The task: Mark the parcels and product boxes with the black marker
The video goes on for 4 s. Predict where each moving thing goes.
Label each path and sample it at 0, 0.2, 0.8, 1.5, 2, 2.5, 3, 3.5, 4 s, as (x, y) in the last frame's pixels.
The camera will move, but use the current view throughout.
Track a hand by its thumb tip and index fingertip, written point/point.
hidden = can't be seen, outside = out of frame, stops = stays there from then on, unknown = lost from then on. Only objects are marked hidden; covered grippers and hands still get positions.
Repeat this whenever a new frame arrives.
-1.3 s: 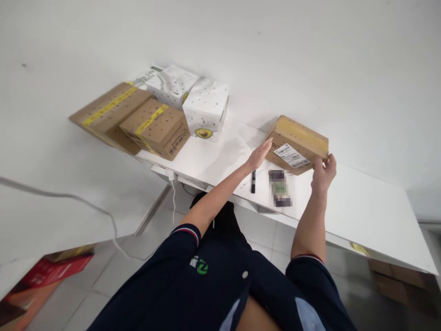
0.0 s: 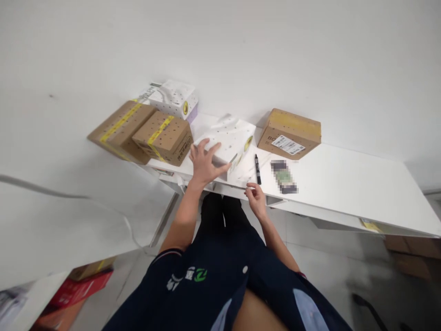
large white avocado Super Meal box: (226, 143) (228, 159) (228, 158) (230, 165) (230, 164) (226, 161) (227, 162) (225, 158) (227, 158)
left hand: (229, 163)/(220, 144) (220, 189)/(206, 158) (212, 186)/(198, 165) (211, 183)/(198, 166) (210, 183)/(201, 168) (201, 182)/(200, 175) (200, 184)/(194, 170) (203, 183)/(192, 167) (210, 181)/(197, 163)
right hand: (247, 187)/(247, 185) (253, 181)/(257, 173) (250, 177)/(259, 159) (253, 178)/(259, 165) (249, 187)/(247, 181) (245, 184)/(247, 176) (253, 180)/(256, 168) (251, 180)/(256, 165) (256, 167)/(260, 161)

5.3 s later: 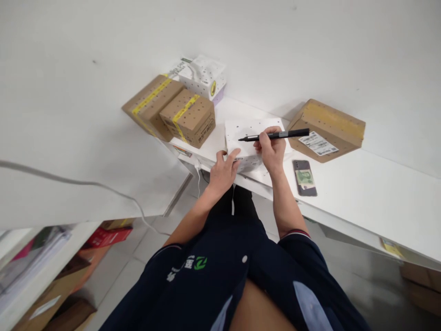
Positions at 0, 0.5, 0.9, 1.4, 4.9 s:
large white avocado Super Meal box: (254, 143) (254, 141) (255, 141) (256, 142) (256, 131)
black marker: (274, 135) (271, 137) (273, 136) (294, 168) hidden
smartphone with banknote in case: (305, 177) (305, 177) (305, 177) (305, 177) (257, 176)
right hand: (261, 130)/(261, 135) (257, 133)/(256, 140) (260, 133)/(258, 140) (292, 164)/(291, 157) (271, 167)/(246, 164)

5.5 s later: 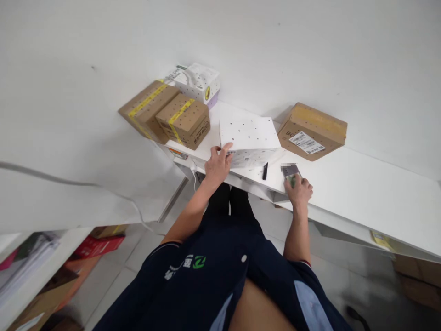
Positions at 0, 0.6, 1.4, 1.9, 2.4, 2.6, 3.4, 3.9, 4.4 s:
large white avocado Super Meal box: (249, 140) (253, 128) (346, 99) stops
small brown parcel with yellow tape: (183, 120) (183, 120) (183, 120) (186, 120) (189, 122) (203, 126) (237, 155) (237, 149) (237, 149)
left hand: (232, 155)/(229, 144) (235, 153)/(231, 139) (291, 140)/(296, 120) (185, 123)/(163, 115) (179, 123)/(163, 116) (195, 134)/(180, 121) (209, 166)/(212, 159) (214, 157)/(216, 152) (221, 170)/(218, 157)
right hand: (287, 182)/(297, 175) (270, 157)/(282, 142) (335, 129)/(368, 126) (298, 134)/(307, 127) (202, 113)/(210, 112) unknown

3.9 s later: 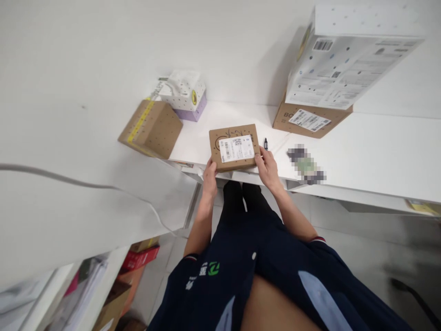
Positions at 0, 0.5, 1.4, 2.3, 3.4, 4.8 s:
small brown parcel with yellow tape: (234, 147) (236, 146) (235, 144) (235, 145) (232, 141) (233, 137)
black marker: (265, 145) (265, 145) (265, 145) (265, 145) (253, 139) (243, 131)
left hand: (214, 161)/(216, 155) (225, 171)/(220, 159) (214, 159)/(213, 153) (223, 160)/(213, 151) (229, 155)/(228, 149) (229, 155)/(226, 150)
right hand: (257, 154)/(256, 147) (255, 166)/(254, 155) (255, 151)/(256, 142) (269, 144)/(267, 139) (252, 132)/(247, 126) (232, 136)/(234, 142)

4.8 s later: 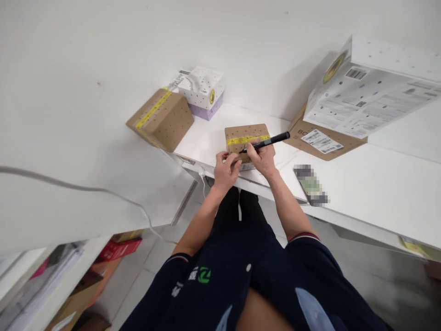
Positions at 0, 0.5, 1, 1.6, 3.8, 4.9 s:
small brown parcel with yellow tape: (248, 144) (248, 145) (251, 147) (250, 147) (248, 143) (242, 127)
black marker: (266, 143) (285, 143) (275, 165) (271, 173) hidden (261, 157)
smartphone with banknote in case: (311, 185) (311, 185) (311, 185) (308, 181) (265, 179) (301, 184)
left hand: (240, 162)/(237, 156) (240, 162)/(237, 156) (240, 162)/(237, 156) (240, 162)/(237, 156) (241, 161)/(237, 155) (235, 141)/(228, 127)
right hand: (248, 144)/(248, 150) (268, 138)/(263, 147) (269, 166)/(273, 168) (300, 189)/(316, 180) (277, 173)/(256, 171) (265, 165)/(263, 159)

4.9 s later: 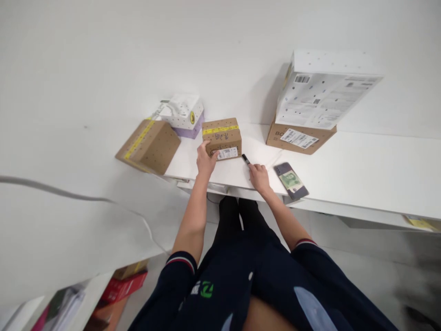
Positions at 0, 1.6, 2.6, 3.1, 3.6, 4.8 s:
small brown parcel with yellow tape: (222, 138) (255, 122) stops
small white avocado Super Meal box: (183, 110) hidden (205, 161) (210, 164) (218, 162) (222, 167)
black marker: (247, 162) (240, 164) (245, 162) (246, 162) (249, 158) (270, 161)
right hand: (251, 169)/(249, 163) (248, 171)/(246, 165) (251, 169)/(250, 167) (251, 169)/(252, 166) (253, 166)/(254, 164) (270, 164)/(268, 168)

